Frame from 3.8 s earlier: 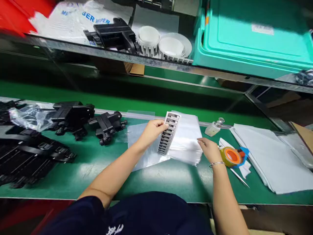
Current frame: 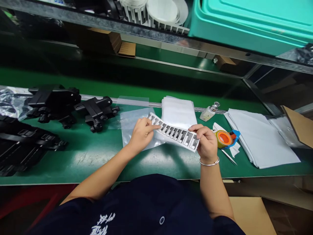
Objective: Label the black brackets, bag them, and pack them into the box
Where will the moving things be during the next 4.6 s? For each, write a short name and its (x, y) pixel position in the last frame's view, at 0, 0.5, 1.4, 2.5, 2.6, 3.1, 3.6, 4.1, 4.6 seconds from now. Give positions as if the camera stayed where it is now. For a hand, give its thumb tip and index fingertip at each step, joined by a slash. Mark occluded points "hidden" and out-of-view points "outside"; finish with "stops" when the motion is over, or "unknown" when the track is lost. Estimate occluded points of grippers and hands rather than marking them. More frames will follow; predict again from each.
barcode label strip: (173, 134) (170, 148) (168, 145) (182, 131) (185, 129) (177, 142) (177, 145) (175, 143) (173, 141)
left hand: (150, 128)/(160, 127) (174, 140)/(171, 142) (172, 139)/(171, 143) (159, 14)/(158, 20) (155, 20)/(158, 22) (180, 131)/(174, 141) (178, 137)/(176, 143) (175, 135)/(172, 143) (172, 136)/(169, 144)
right hand: (197, 133)/(195, 139) (183, 129)/(181, 129) (185, 129)/(183, 132) (194, 120)/(191, 127) (196, 121)/(192, 127) (187, 131)/(184, 134) (188, 134)/(188, 138) (181, 141)/(183, 145) (177, 145)/(180, 148)

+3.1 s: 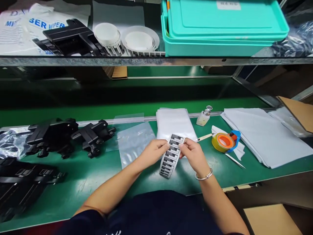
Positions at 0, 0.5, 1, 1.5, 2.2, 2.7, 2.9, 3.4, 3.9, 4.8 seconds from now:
barcode label strip: (171, 156) (172, 160) (170, 158) (168, 155) (169, 154) (167, 156) (170, 155) (170, 148) (173, 156) (165, 165)
left hand: (172, 145)/(169, 155) (171, 151)/(171, 157) (168, 150)/(167, 157) (166, 150)/(164, 159) (168, 155)/(168, 161) (166, 154)/(167, 159) (169, 162)/(170, 165) (168, 162)/(168, 166) (167, 157)/(164, 156) (165, 151)/(161, 159)
right hand: (179, 143)/(178, 146) (181, 146)/(182, 150) (175, 155)/(179, 159) (172, 160)/(176, 162) (173, 158)/(178, 161) (170, 161)/(176, 164) (173, 157)/(177, 160) (172, 160)/(177, 162) (177, 153)/(178, 157) (172, 160)/(174, 162)

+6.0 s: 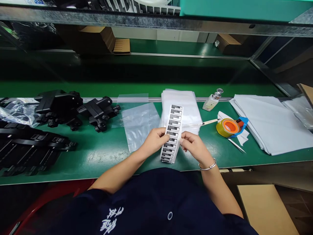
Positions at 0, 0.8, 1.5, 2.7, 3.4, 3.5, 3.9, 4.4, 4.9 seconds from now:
barcode label strip: (172, 134) (174, 136) (176, 131) (184, 124) (201, 149) (201, 149) (197, 150) (194, 143) (185, 120)
tape roll with blue dispenser: (231, 127) (231, 127) (231, 127) (238, 123) stops
slim cream-colored knife: (210, 122) (210, 122) (210, 122) (210, 122) (210, 122) (210, 122) (210, 122) (212, 121) (220, 121)
left hand: (171, 136)/(173, 140) (172, 138)/(175, 141) (173, 142)/(173, 146) (186, 120)/(188, 118) (193, 140)/(197, 133) (196, 137)/(196, 130) (202, 136)/(197, 140) (194, 128)/(189, 132) (180, 120)/(176, 123)
right hand: (178, 139)/(179, 142) (178, 141)/(178, 141) (178, 142)/(174, 139) (223, 127)/(222, 126) (208, 140)/(205, 144) (207, 141)/(204, 144) (204, 142)/(200, 145) (202, 126)/(201, 121) (197, 138)/(190, 142)

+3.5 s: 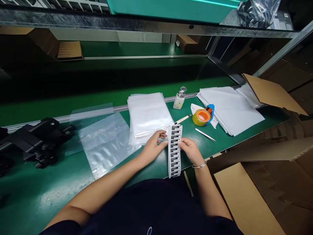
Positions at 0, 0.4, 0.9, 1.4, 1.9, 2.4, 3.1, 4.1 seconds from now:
barcode label strip: (175, 151) (172, 153) (167, 147) (153, 126) (189, 133) (185, 133) (183, 126) (183, 126)
slim cream-colored knife: (182, 119) (182, 119) (184, 118) (190, 117) stops
left hand: (166, 141)/(166, 133) (171, 139)/(168, 144) (162, 133)/(159, 138) (144, 128)/(143, 131) (166, 159)/(167, 161) (153, 136)/(156, 122) (132, 123)/(129, 114) (111, 157)/(113, 146)
right hand: (177, 142)/(176, 145) (174, 144)/(173, 147) (175, 126)/(173, 121) (168, 141)/(164, 146) (186, 132)/(187, 134) (182, 127)/(180, 122) (165, 118)/(169, 111) (141, 126)/(144, 126)

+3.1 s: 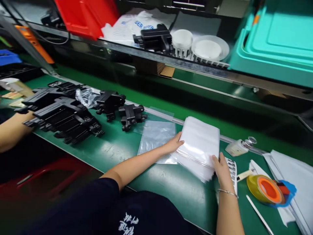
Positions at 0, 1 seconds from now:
left hand: (183, 140)/(183, 131) (156, 155)/(161, 147)
right hand: (214, 156)/(219, 151) (190, 147)/(190, 149)

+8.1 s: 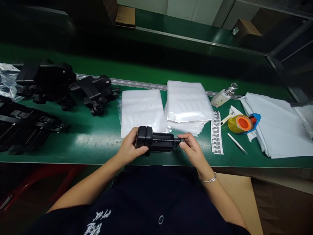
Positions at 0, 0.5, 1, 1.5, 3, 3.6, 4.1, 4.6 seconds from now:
black bracket: (156, 140) (159, 135) (160, 136) (157, 124) (165, 140) (156, 143) (150, 138) (152, 139)
left hand: (149, 143)/(146, 130) (141, 127)/(149, 127) (143, 129)/(150, 127) (137, 115)/(147, 118) (147, 129)/(158, 135) (153, 125)/(159, 130) (152, 130)/(150, 118) (209, 156)/(213, 144)
right hand: (180, 142)/(177, 137) (174, 138)/(174, 134) (176, 136)/(175, 135) (165, 157)/(163, 144) (178, 140)/(181, 139) (184, 151)/(187, 135) (215, 150)/(219, 152) (221, 151)/(217, 154)

